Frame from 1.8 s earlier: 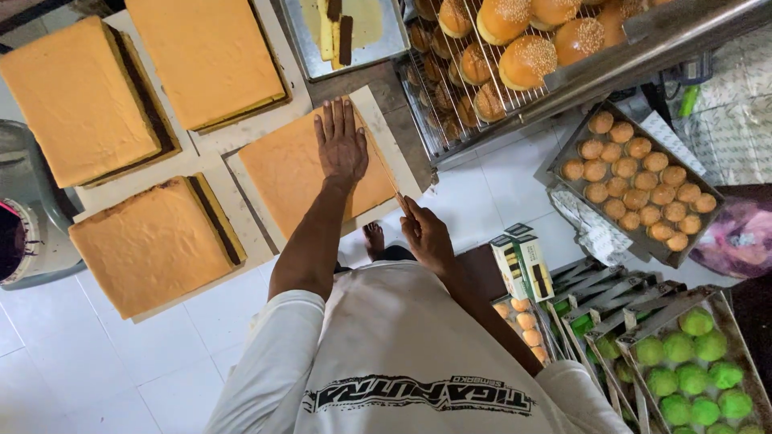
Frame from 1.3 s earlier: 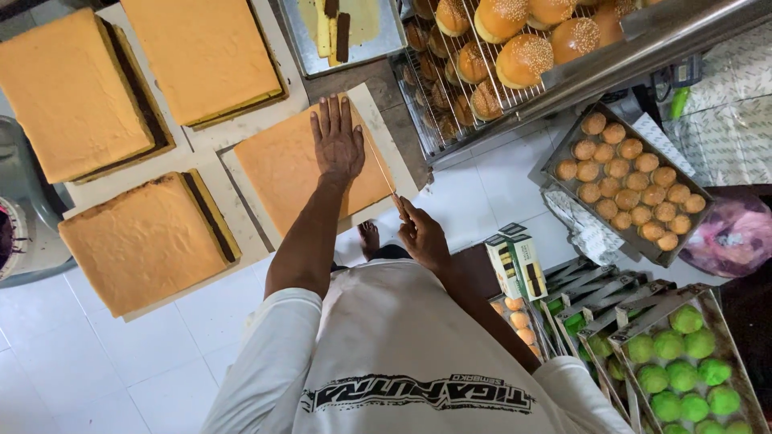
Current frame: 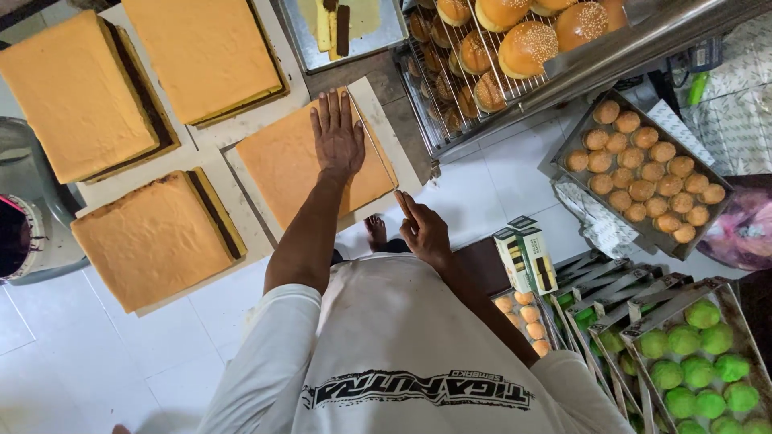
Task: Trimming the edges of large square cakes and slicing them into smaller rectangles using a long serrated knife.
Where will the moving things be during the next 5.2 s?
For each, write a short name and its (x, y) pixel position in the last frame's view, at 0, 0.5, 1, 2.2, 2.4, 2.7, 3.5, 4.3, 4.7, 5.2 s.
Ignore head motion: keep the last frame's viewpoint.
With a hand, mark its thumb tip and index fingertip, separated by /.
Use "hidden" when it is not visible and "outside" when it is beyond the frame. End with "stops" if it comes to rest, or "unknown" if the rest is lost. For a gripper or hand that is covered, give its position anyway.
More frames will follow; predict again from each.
long serrated knife with wooden handle: (388, 172) (382, 164) (381, 164) (369, 141) (370, 141) (382, 161) (381, 161) (375, 158) (374, 157) (380, 168)
left hand: (357, 125)/(343, 94) (358, 125)/(342, 95) (356, 127)/(342, 96) (357, 129)/(342, 101) (357, 132)/(341, 102) (366, 191)/(338, 137) (388, 196)/(357, 143) (390, 185)/(357, 141) stops
right hand: (405, 222)/(406, 192) (405, 220)/(405, 193) (406, 220)/(406, 191) (391, 192)/(381, 157) (391, 194)/(382, 156) (402, 211)/(392, 178) (400, 209)/(390, 176) (397, 209)/(391, 178) (395, 207)/(390, 178) (402, 219)/(398, 188)

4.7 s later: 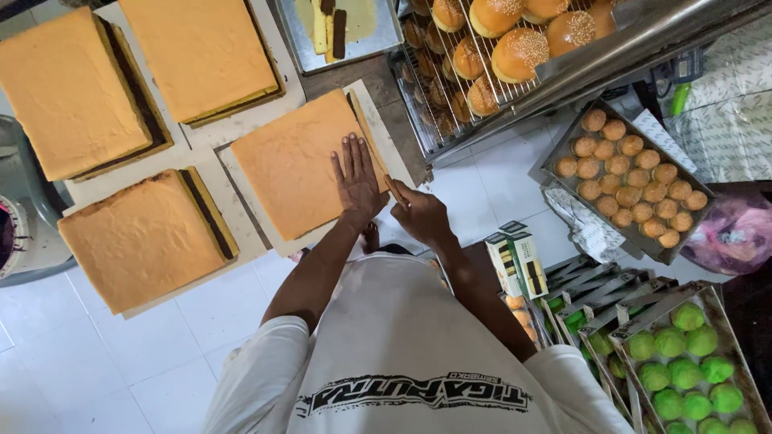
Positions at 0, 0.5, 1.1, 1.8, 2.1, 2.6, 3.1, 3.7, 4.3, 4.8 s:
long serrated knife with wooden handle: (376, 157) (382, 168) (390, 182) (384, 170) (384, 167) (383, 163) (383, 166) (377, 154) (383, 166) (387, 176)
right hand: (396, 206)/(391, 178) (403, 219)/(399, 188) (409, 233)/(409, 203) (405, 222)/(403, 192) (404, 220)/(402, 189) (404, 213)/(398, 182) (403, 214)/(396, 181) (393, 199)/(390, 169) (402, 215)/(398, 185) (405, 226)/(402, 199)

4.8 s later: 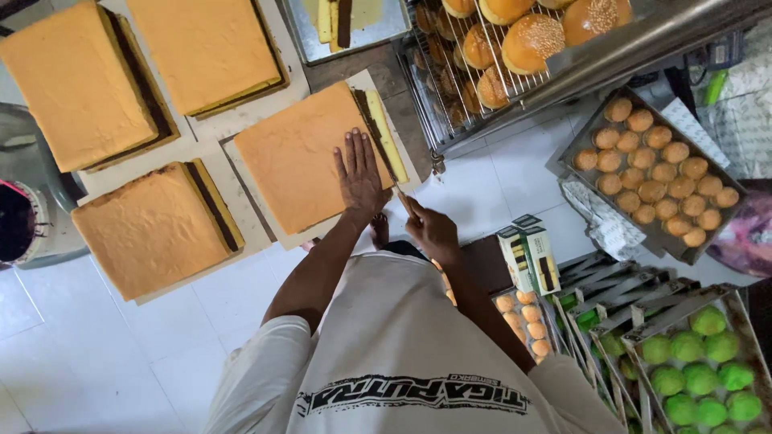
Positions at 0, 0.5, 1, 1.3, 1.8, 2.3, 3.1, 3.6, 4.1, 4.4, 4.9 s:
long serrated knife with wooden handle: (390, 172) (394, 184) (397, 188) (390, 166) (395, 158) (337, 88) (275, 103) (281, 101) (285, 103) (277, 103) (288, 90)
yellow and brown cake edge strips: (382, 135) (382, 135) (382, 135) (382, 135) (382, 135) (382, 135) (382, 124) (396, 136) (373, 18) (364, 7) (364, 7)
left hand: (392, 191)/(360, 137) (392, 192)/(363, 137) (392, 193)/(364, 137) (392, 193)/(363, 139) (398, 195)/(365, 143) (385, 174)/(377, 180) (325, 176)/(321, 173) (327, 172)/(322, 172) (326, 172)/(320, 170) (321, 172)/(312, 172) (328, 165)/(319, 168)
right hand: (407, 223)/(405, 195) (411, 225)/(408, 202) (416, 230)/(414, 210) (413, 211)/(412, 189) (418, 213)/(417, 192) (408, 171)/(389, 173) (381, 142)/(396, 124) (389, 134)/(395, 121) (359, 1)/outside (375, 10)/outside (408, 32)/(376, 42)

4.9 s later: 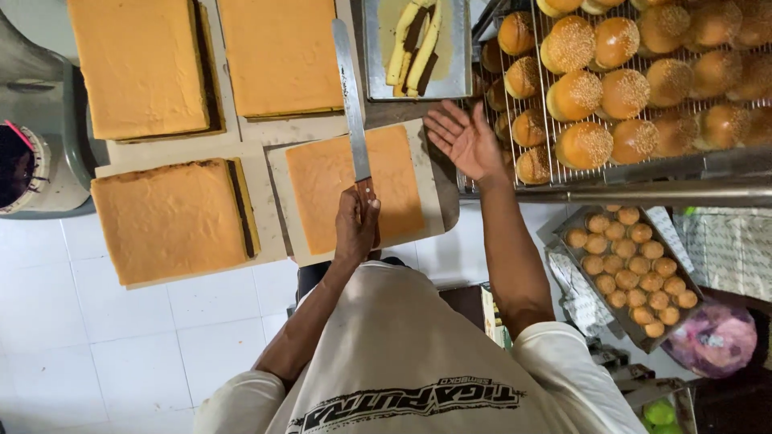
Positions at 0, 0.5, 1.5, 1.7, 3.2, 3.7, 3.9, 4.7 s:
long serrated knife with wooden handle: (356, 125) (360, 132) (506, 176) (486, 185) (444, 204) (434, 201) (427, 200) (383, 207)
left hand: (375, 202)/(365, 203) (375, 209)/(365, 195) (427, 184)/(403, 146) (441, 235)/(449, 204) (284, 206)/(290, 192) (296, 245)/(315, 225) (305, 246)/(313, 230) (376, 225)/(353, 191)
right hand: (479, 105)/(443, 102) (443, 130)/(452, 112) (463, 267)/(463, 250) (458, 272)/(457, 253) (442, 264)/(433, 255) (429, 256)/(425, 249) (426, 256)/(421, 247) (392, 275)/(401, 247)

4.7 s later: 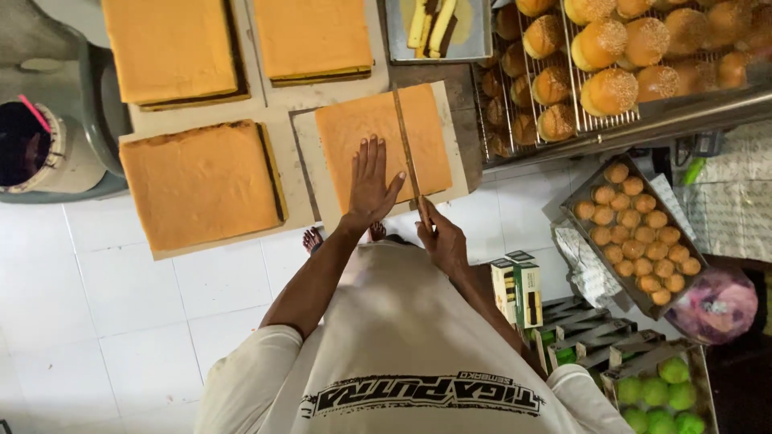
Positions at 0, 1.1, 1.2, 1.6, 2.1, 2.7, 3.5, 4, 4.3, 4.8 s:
long serrated knife with wooden handle: (408, 157) (412, 156) (421, 155) (472, 43) (460, 48) (457, 57) (466, 127) (489, 83) (477, 44) (475, 93)
left hand: (401, 175)/(378, 141) (408, 157)/(383, 128) (408, 156)/(382, 127) (406, 156)/(385, 125) (433, 85)/(411, 62) (432, 83)/(411, 74) (438, 77)/(413, 62) stops
right hand: (418, 225)/(425, 198) (420, 223)/(430, 199) (426, 217)/(438, 192) (467, 106)/(483, 85) (463, 114)/(478, 88) (461, 121)/(478, 95) (477, 185)/(489, 161) (494, 135)/(495, 124) (482, 85)/(474, 93) (483, 127)/(477, 149)

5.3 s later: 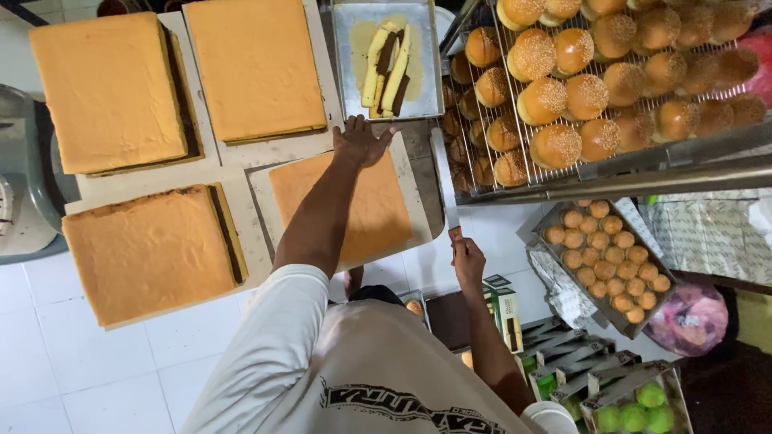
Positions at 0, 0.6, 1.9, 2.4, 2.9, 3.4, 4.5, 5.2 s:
long serrated knife with wooden handle: (448, 195) (416, 198) (369, 214) (370, 216) (370, 214) (370, 215) (349, 221) (345, 220)
left hand: (395, 137)/(368, 119) (358, 163)/(336, 136) (378, 207)/(353, 179) (377, 207)/(354, 179) (376, 206)/(354, 178) (375, 205)/(354, 176) (358, 214)/(331, 188) (358, 214)/(330, 191)
right hand: (459, 238)/(452, 245) (419, 268)/(422, 245) (386, 278)/(393, 252) (387, 277)/(396, 252) (388, 275)/(393, 251) (386, 275)/(393, 250) (368, 286)/(374, 257) (362, 284)/(367, 256)

